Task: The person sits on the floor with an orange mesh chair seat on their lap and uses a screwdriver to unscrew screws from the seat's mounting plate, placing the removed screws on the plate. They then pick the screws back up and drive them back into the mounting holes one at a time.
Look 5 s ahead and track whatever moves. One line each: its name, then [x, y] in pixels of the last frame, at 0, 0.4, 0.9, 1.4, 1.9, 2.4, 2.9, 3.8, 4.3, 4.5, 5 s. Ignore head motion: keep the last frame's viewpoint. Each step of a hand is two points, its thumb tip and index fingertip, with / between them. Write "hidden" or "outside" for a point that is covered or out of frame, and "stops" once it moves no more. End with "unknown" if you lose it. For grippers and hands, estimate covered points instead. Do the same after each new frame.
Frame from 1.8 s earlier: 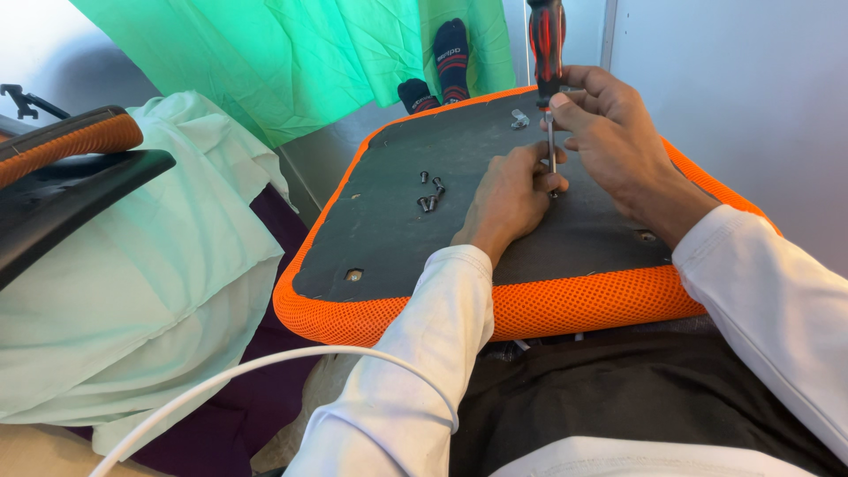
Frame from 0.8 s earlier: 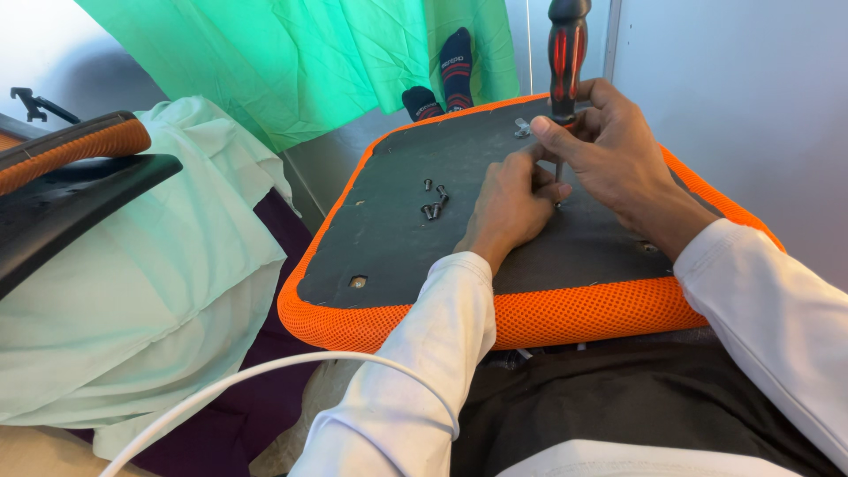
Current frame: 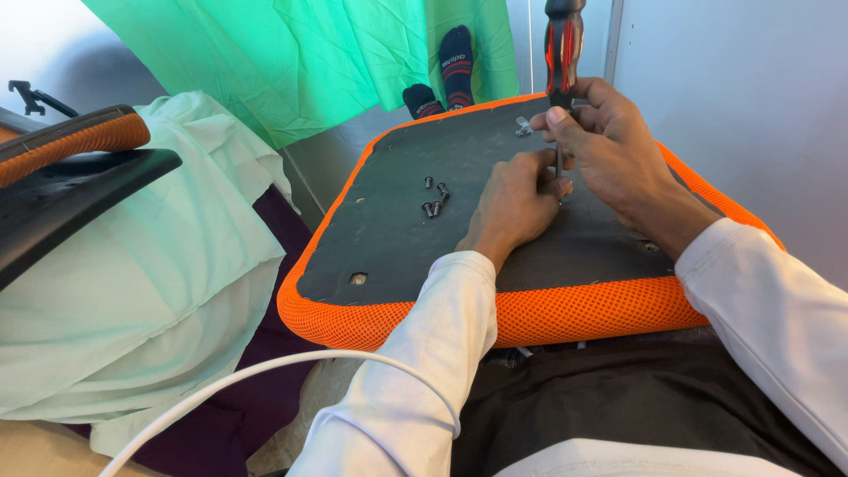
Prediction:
right hand: [549, 109]/[547, 89] [548, 114]/[551, 108] [550, 108]/[556, 96] [545, 115]/[545, 113] [546, 119]/[563, 108] [547, 118]/[566, 106] [552, 110]/[554, 100] [549, 110]/[549, 103] [568, 98]/[548, 99] [551, 115]/[559, 109] [552, 115]/[562, 99]

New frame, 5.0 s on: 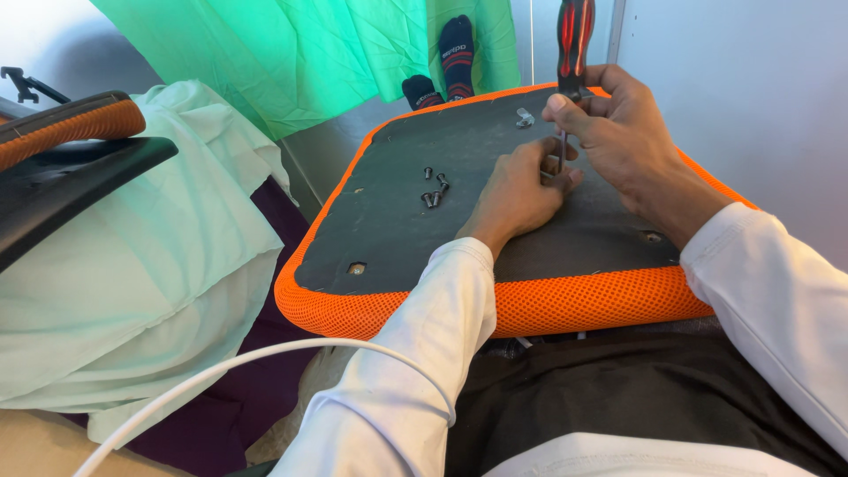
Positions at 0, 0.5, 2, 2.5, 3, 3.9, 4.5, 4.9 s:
left hand: [575, 173]/[571, 157] [555, 172]/[569, 156] [568, 176]/[559, 162] [574, 178]/[563, 161] [578, 179]/[567, 159] [562, 174]/[570, 153] [569, 178]/[565, 156] [573, 174]/[565, 153]
right hand: [555, 103]/[565, 86] [568, 93]/[550, 77] [555, 104]/[567, 80] [567, 93]/[558, 80] [564, 93]/[555, 81] [563, 91]/[547, 80] [555, 99]/[560, 88] [559, 92]/[544, 88]

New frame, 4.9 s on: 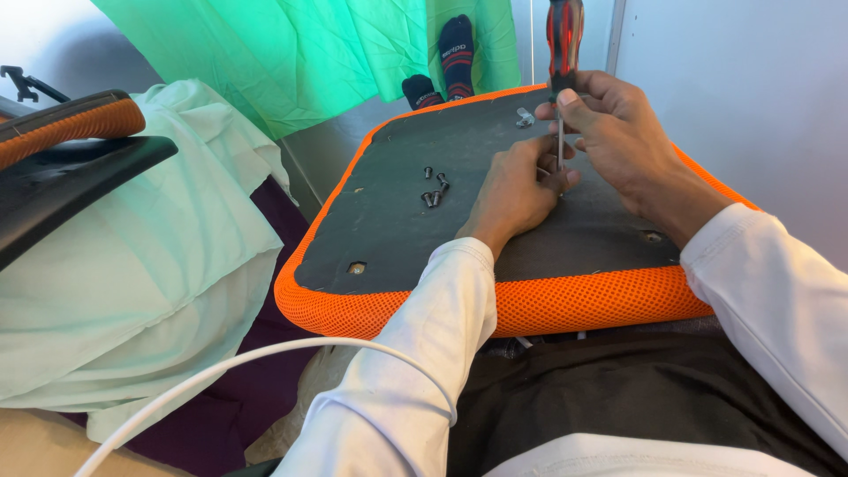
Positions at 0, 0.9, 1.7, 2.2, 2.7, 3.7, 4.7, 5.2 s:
red and black screwdriver: [562, 82] [568, 84] [567, 82] [563, 83] [569, 84] [587, 84] [581, 82] [573, 82]
left hand: [575, 176]/[568, 154] [568, 181]/[567, 160] [571, 175]/[573, 157] [568, 181]/[568, 162] [573, 184]/[568, 165] [578, 185]/[571, 166] [576, 173]/[568, 172] [574, 170]/[566, 166]
right hand: [562, 93]/[547, 89] [569, 94]/[561, 86] [561, 99]/[554, 94] [570, 94]/[557, 86] [567, 98]/[561, 92] [560, 98]/[571, 95] [573, 92]/[565, 91] [566, 90]/[556, 86]

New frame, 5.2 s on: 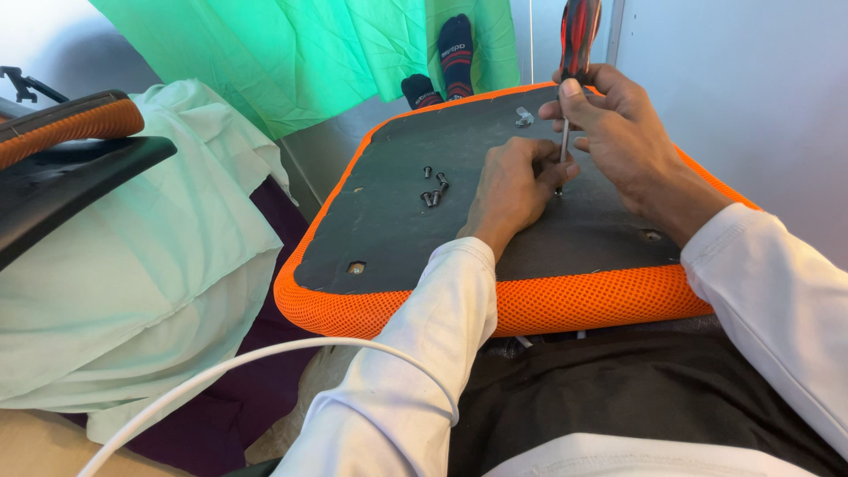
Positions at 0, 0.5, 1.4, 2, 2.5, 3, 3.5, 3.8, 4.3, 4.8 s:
red and black screwdriver: [572, 80] [581, 79] [568, 79] [580, 78] [603, 87] [576, 83] stops
right hand: [565, 87]/[555, 84] [573, 82]/[555, 87] [565, 91]/[561, 86] [575, 81]/[564, 88] [562, 91]/[571, 89] [550, 106]/[563, 94] [558, 96]/[571, 86] [563, 91]/[561, 79] [554, 100]/[551, 92] [557, 108]/[556, 87]

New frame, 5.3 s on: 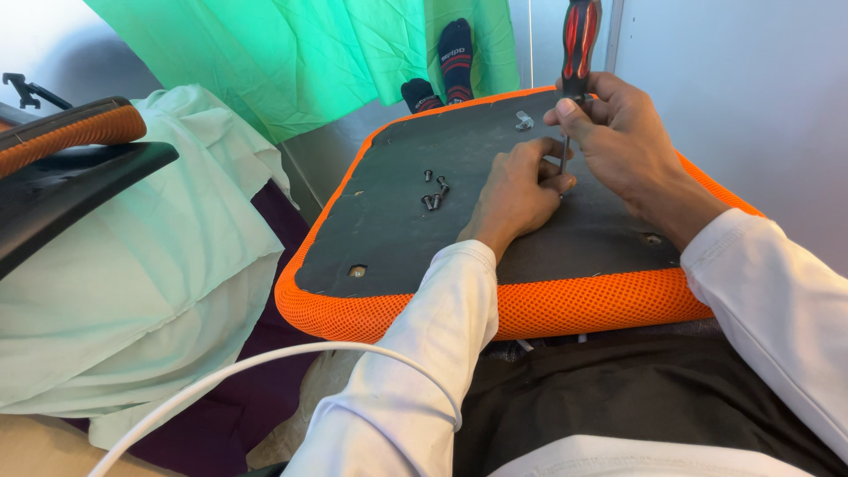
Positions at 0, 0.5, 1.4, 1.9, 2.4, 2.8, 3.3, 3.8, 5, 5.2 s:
red and black screwdriver: [574, 86] [561, 86] [560, 87] [595, 86] [585, 89] [570, 88] [576, 83] [565, 85] [583, 81] [569, 81]
left hand: [570, 179]/[567, 157] [568, 182]/[565, 165] [569, 181]/[567, 155] [570, 186]/[568, 161] [571, 184]/[569, 151] [574, 181]/[568, 155] [576, 184]/[568, 150] [566, 180]/[570, 162] [559, 171]/[567, 136] [565, 170]/[570, 143]
right hand: [559, 103]/[557, 92] [560, 101]/[556, 92] [564, 98]/[557, 89] [573, 94]/[567, 92] [558, 105]/[564, 89] [551, 114]/[571, 101] [571, 92]/[565, 86] [566, 96]/[561, 84] stops

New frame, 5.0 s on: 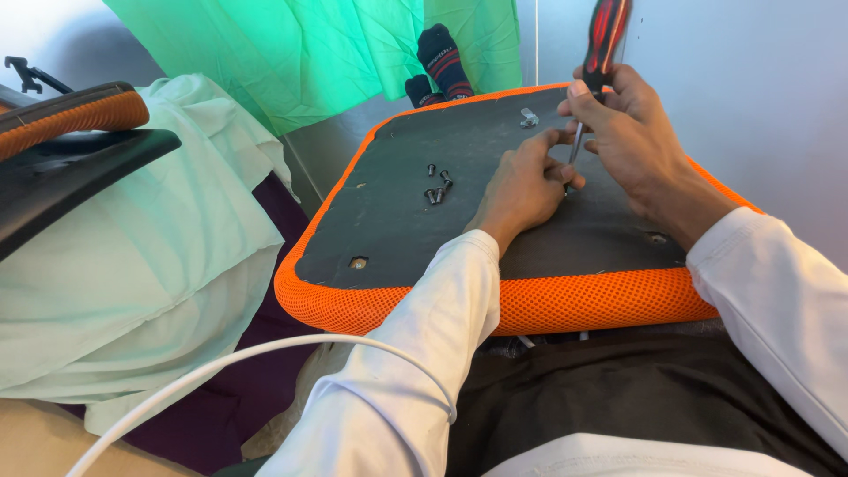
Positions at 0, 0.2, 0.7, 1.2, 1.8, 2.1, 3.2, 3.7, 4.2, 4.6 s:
red and black screwdriver: [592, 80] [578, 79] [575, 78] [580, 75] [580, 77] [572, 82] [569, 81] [576, 78] stops
left hand: [565, 169]/[574, 134] [571, 169]/[576, 142] [570, 173]/[572, 162] [571, 177]/[567, 162] [566, 183]/[570, 169] [576, 178]/[570, 157] [573, 177]/[567, 161] [574, 184]/[570, 161] [582, 179]/[577, 147] [575, 176]/[578, 157]
right hand: [576, 91]/[578, 83] [572, 91]/[571, 74] [572, 95]/[571, 78] [574, 81]/[574, 80] [566, 90]/[570, 79] [560, 105]/[578, 88] [559, 111]/[578, 89] [571, 101]/[583, 89] [571, 95]/[574, 84] [580, 90]/[566, 85]

